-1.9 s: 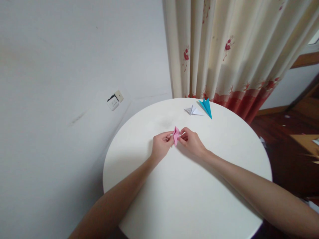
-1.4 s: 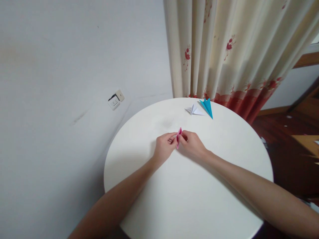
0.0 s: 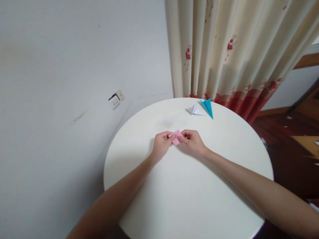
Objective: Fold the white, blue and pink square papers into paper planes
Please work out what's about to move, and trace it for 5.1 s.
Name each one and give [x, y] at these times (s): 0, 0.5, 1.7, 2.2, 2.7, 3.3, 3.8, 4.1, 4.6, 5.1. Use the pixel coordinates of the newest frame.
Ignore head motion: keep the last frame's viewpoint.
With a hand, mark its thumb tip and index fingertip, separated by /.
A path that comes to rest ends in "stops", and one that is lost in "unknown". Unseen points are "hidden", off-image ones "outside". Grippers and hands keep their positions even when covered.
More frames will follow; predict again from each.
pink origami paper boat: [177, 137] [177, 145] [174, 136] [176, 138] [177, 142] [177, 142] [178, 143] [178, 143] [179, 143] [177, 135]
left hand: [178, 135]/[178, 136] [178, 136]/[178, 139] [173, 132]/[175, 136] [175, 133]/[177, 136] [177, 135]/[178, 140] [176, 134]/[176, 142] [176, 134]/[177, 138] [177, 136]/[177, 137] [176, 136]/[176, 138] [169, 129]/[169, 131]
right hand: [178, 136]/[179, 140] [178, 138]/[182, 145] [173, 141]/[177, 148] [178, 134]/[180, 139] [178, 136]/[180, 140] [178, 136]/[180, 140] [178, 136]/[180, 140] [179, 136]/[179, 139] [181, 136]/[180, 139] [185, 127]/[185, 131]

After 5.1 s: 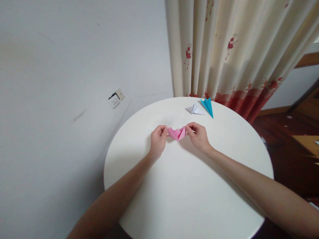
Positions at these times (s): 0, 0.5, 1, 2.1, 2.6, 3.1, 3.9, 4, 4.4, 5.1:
pink origami paper boat: [177, 134] [180, 129] [178, 134] [179, 137] [180, 135] [177, 131] [179, 140] [179, 140] [179, 142] [178, 136]
left hand: [169, 128]/[169, 130] [168, 128]/[168, 127] [174, 137]/[176, 132] [174, 140]/[174, 142] [172, 139]/[177, 138] [168, 132]/[171, 132] [175, 143]/[180, 133] [177, 145]/[180, 137] [177, 145]/[176, 142] [173, 138]/[173, 138]
right hand: [185, 126]/[185, 130] [191, 122]/[190, 126] [187, 127]/[185, 130] [182, 138]/[179, 135] [189, 133]/[184, 135] [187, 132]/[184, 134] [184, 137]/[182, 137] [182, 143]/[180, 140] [185, 143]/[185, 143] [190, 135]/[188, 136]

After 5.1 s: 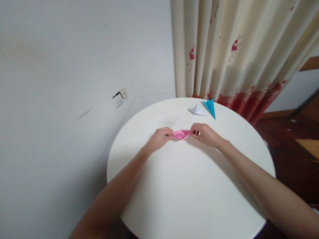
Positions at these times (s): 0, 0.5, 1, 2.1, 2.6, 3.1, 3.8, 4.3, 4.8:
pink origami paper boat: [181, 135] [181, 139] [181, 138] [181, 137] [180, 137] [181, 135] [218, 112] [219, 111] [221, 110]
left hand: [175, 137]/[175, 137] [175, 140]/[178, 132] [176, 141]/[178, 129] [175, 134]/[176, 132] [168, 129]/[170, 127] [167, 129]/[169, 125] [169, 129]/[170, 125] [170, 128]/[171, 125] [171, 129]/[172, 124]
right hand: [192, 134]/[191, 136] [190, 135]/[188, 134] [191, 129]/[188, 130] [188, 133]/[185, 134] [180, 135]/[184, 135] [184, 132]/[187, 132] [218, 111]/[219, 111] unknown

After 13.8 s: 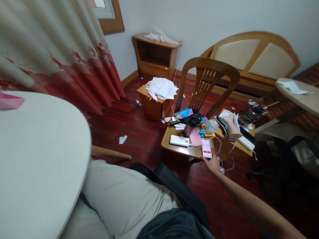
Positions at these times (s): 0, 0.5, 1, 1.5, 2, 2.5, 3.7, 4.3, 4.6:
pink origami paper boat: [9, 101] [9, 101] [9, 101] [9, 101] [9, 101] outside hidden hidden hidden
right hand: [203, 156]/[211, 156] [122, 162]/[116, 154] outside outside outside outside unknown

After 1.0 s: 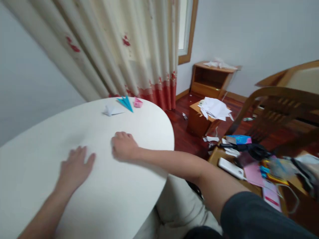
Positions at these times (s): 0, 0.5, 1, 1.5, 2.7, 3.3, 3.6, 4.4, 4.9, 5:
pink origami paper boat: [138, 103] [138, 103] [138, 103] [132, 105] [39, 132] stops
white folded origami paper: [112, 111] [112, 111] [112, 111] [114, 115] [96, 144] [97, 141] [93, 144] [94, 147] [101, 142] [98, 146]
right hand: [111, 148]/[113, 143] [89, 148]/[88, 143] [134, 101]/[135, 96] [128, 97]/[129, 101] [74, 142]/[77, 140] [80, 139]/[87, 141] [72, 145]/[80, 147] [73, 147]/[80, 147] [81, 137]/[86, 143] [79, 140]/[83, 145]

